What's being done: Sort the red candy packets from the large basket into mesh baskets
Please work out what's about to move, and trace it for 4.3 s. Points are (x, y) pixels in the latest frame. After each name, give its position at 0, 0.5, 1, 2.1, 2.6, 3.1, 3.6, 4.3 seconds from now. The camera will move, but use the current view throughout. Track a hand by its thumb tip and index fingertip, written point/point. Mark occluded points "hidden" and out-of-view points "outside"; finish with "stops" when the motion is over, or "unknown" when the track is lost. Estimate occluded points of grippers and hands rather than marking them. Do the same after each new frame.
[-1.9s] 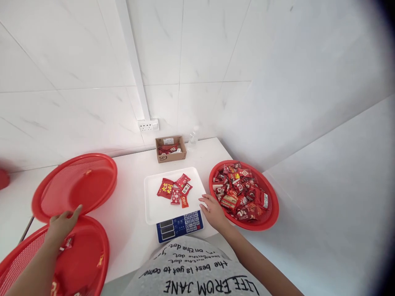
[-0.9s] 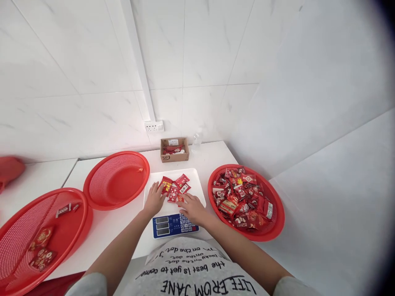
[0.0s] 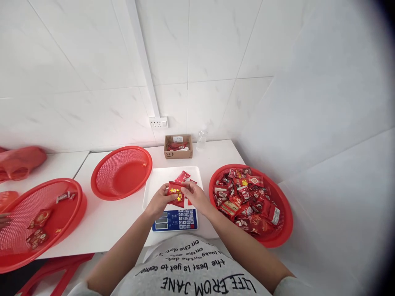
red candy packet with yellow characters: (176, 195) (164, 192) (136, 171) hidden (140, 177) stops
small red candy packet: (183, 177) (183, 177) (183, 177) (183, 177) (185, 175) (145, 170) (122, 188) (122, 188)
small red candy packet with white label: (180, 183) (180, 183) (180, 183) (180, 183) (180, 183) (180, 183) (180, 183) (170, 190)
small orange-red candy: hidden hidden hidden hidden (195, 199) (189, 195) (167, 194) (115, 175)
left hand: (178, 194)/(175, 185) (159, 191)/(162, 189) (131, 174)/(131, 175) (138, 178)/(142, 175) (181, 185)/(185, 180) (142, 174)/(145, 172) (156, 189)/(155, 192) (154, 183)/(158, 181)
right hand: (182, 188)/(181, 186) (170, 182)/(171, 187) (181, 196)/(181, 192) (185, 201)/(181, 197) (189, 199)/(186, 196) (180, 196)/(182, 191) (169, 198)/(168, 192) (174, 187)/(173, 187)

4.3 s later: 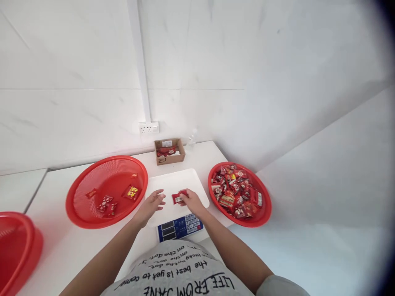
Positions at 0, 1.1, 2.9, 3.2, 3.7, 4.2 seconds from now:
small red candy packet with white label: (178, 198) (118, 191) stops
long red packet with gold characters: hidden hidden hidden (238, 181) (186, 188) (176, 184)
left hand: (162, 194)/(163, 192) (139, 189)/(143, 185) (193, 196)/(190, 193) (198, 194)/(197, 194) (189, 189)/(191, 189) (176, 184)/(179, 185)
right hand: (181, 194)/(179, 194) (227, 205)/(229, 194) unknown

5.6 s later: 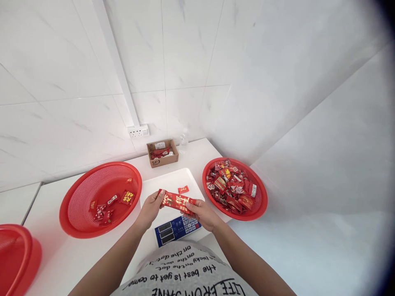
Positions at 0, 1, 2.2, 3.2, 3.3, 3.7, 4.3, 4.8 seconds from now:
long red packet with gold characters: (177, 201) (175, 203) (171, 192) stops
small orange-red candy: hidden hidden hidden hidden hidden hidden (238, 176) (170, 197)
red packet with gold round emblem: (251, 189) (251, 189) hidden (221, 187) stops
left hand: (167, 189)/(165, 202) (163, 197)/(165, 192) (172, 210)/(172, 199) (180, 204)/(179, 196) (179, 204)/(178, 196) (176, 206)/(176, 198) (180, 202)/(180, 196) (175, 196)/(175, 196)

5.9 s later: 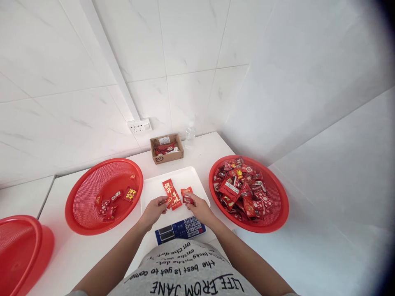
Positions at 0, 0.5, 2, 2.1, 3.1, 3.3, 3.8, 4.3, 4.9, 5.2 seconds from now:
small orange-red candy: (167, 202) (161, 200) (161, 198) (161, 199) (159, 195) stops
small dark red candy: (188, 199) (182, 210) stops
red packet with gold round emblem: (230, 192) (230, 192) (230, 188) (231, 188) (215, 193) (190, 212) (186, 190) (182, 182) (179, 183) (183, 182)
left hand: (171, 202)/(171, 198) (164, 199)/(161, 198) (159, 200)/(163, 191) (163, 200)/(165, 194) (187, 201)/(188, 196) (185, 200)/(189, 202) (174, 205)/(174, 193) (174, 215)/(174, 201) (174, 203)/(172, 191) (142, 199)/(139, 189)
right hand: (188, 205)/(183, 193) (202, 197)/(198, 190) (234, 193)/(229, 184) (235, 192)/(231, 183) (220, 190)/(215, 184) (193, 215)/(185, 203) (190, 187)/(189, 181) (183, 207)/(179, 202) (183, 188)/(179, 178) (187, 181)/(184, 177)

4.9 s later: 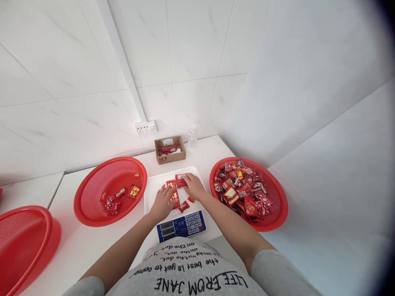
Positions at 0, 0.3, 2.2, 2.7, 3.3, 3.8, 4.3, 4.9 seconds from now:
red mesh basket: (110, 191) (110, 191) (85, 180) (71, 185) (47, 193) stops
red mesh basket: (19, 249) (19, 249) (66, 257) (87, 235) (106, 213) stops
small orange-red candy: (162, 192) (162, 192) (162, 192) (162, 192) (162, 192) (163, 189) (171, 190) (161, 189)
left hand: (176, 199)/(175, 189) (146, 193)/(143, 184) (90, 222)/(89, 215) unknown
right hand: (185, 186)/(181, 176) (189, 179)/(186, 175) (197, 193)/(194, 188) (198, 195)/(194, 189) (193, 199)/(190, 193) (181, 208)/(178, 201) (177, 193)/(178, 197) (183, 189)/(183, 193)

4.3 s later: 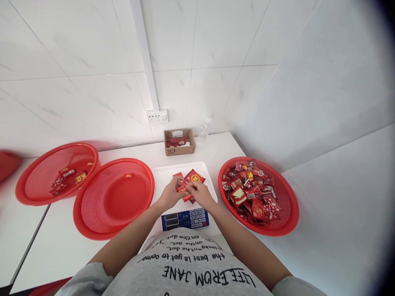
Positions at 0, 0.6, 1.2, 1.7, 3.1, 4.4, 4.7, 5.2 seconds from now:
long red packet with gold characters: (183, 187) (183, 187) (182, 185) (182, 185) (134, 194) (134, 194) (134, 194) hidden
small orange-red candy: (180, 183) (170, 182) (142, 188) (142, 188) (142, 188) hidden hidden hidden
small dark red candy: (192, 198) (192, 198) (192, 198) (192, 198) (192, 198) (192, 198) (193, 194) (134, 181)
red packet with gold round emblem: (194, 178) (194, 178) (194, 178) (194, 178) (185, 183) (142, 191) stops
left hand: (188, 192)/(184, 182) (169, 181)/(168, 184) (166, 184)/(166, 186) (186, 183)/(186, 185) (183, 180)/(184, 179) (176, 193)/(176, 186) (193, 198)/(194, 194) (141, 182)/(140, 178)
right hand: (186, 187)/(186, 191) (192, 184)/(191, 187) (188, 198)/(184, 195) (189, 182)/(188, 179) (193, 179)/(193, 175) (199, 195)/(194, 189) stops

